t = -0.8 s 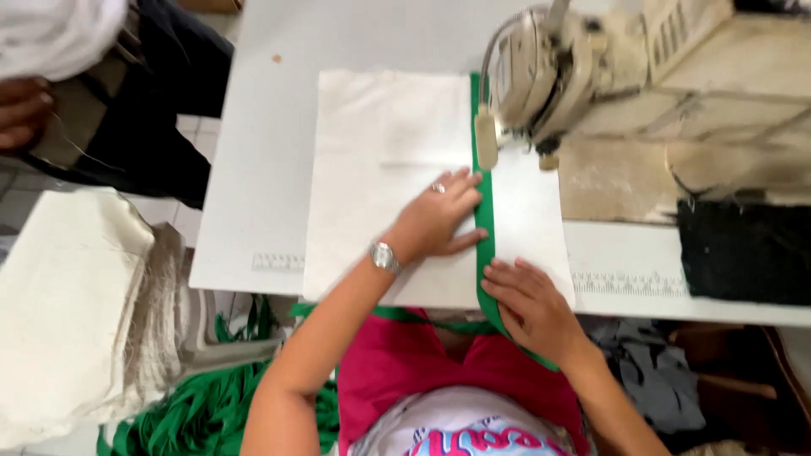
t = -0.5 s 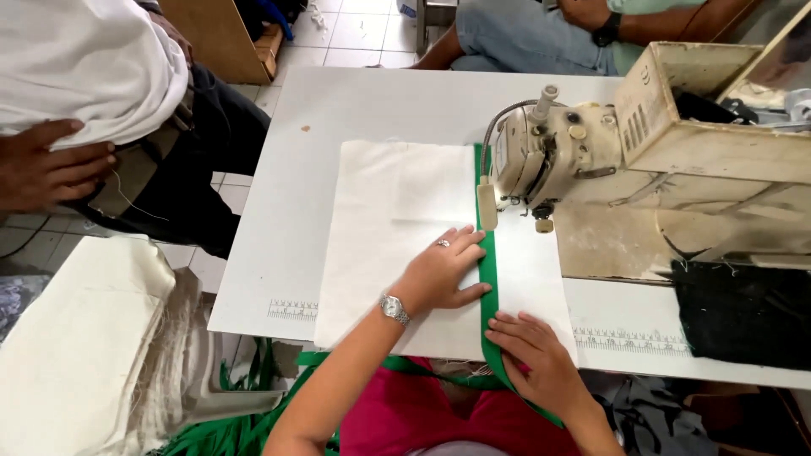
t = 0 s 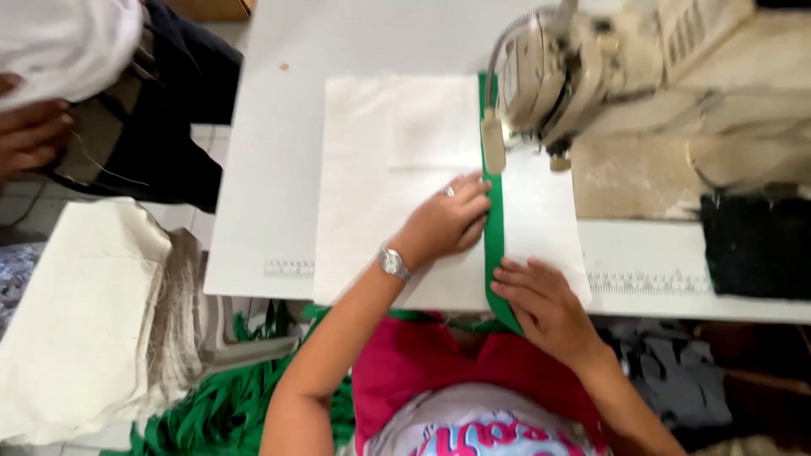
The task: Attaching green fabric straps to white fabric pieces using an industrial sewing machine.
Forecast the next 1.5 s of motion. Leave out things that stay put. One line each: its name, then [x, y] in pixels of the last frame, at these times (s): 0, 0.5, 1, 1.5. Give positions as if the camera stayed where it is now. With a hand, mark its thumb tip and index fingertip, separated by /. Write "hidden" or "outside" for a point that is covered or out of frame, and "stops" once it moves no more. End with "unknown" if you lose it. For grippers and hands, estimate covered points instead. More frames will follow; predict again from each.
green fabric strap: [494, 218] [499, 212] [497, 207] [489, 197]
white fabric piece: [444, 190] [442, 179] [443, 175] [436, 173]
left hand: [488, 217]/[486, 209] [496, 218]/[488, 204] [499, 223]/[486, 203] [494, 225]/[487, 188]

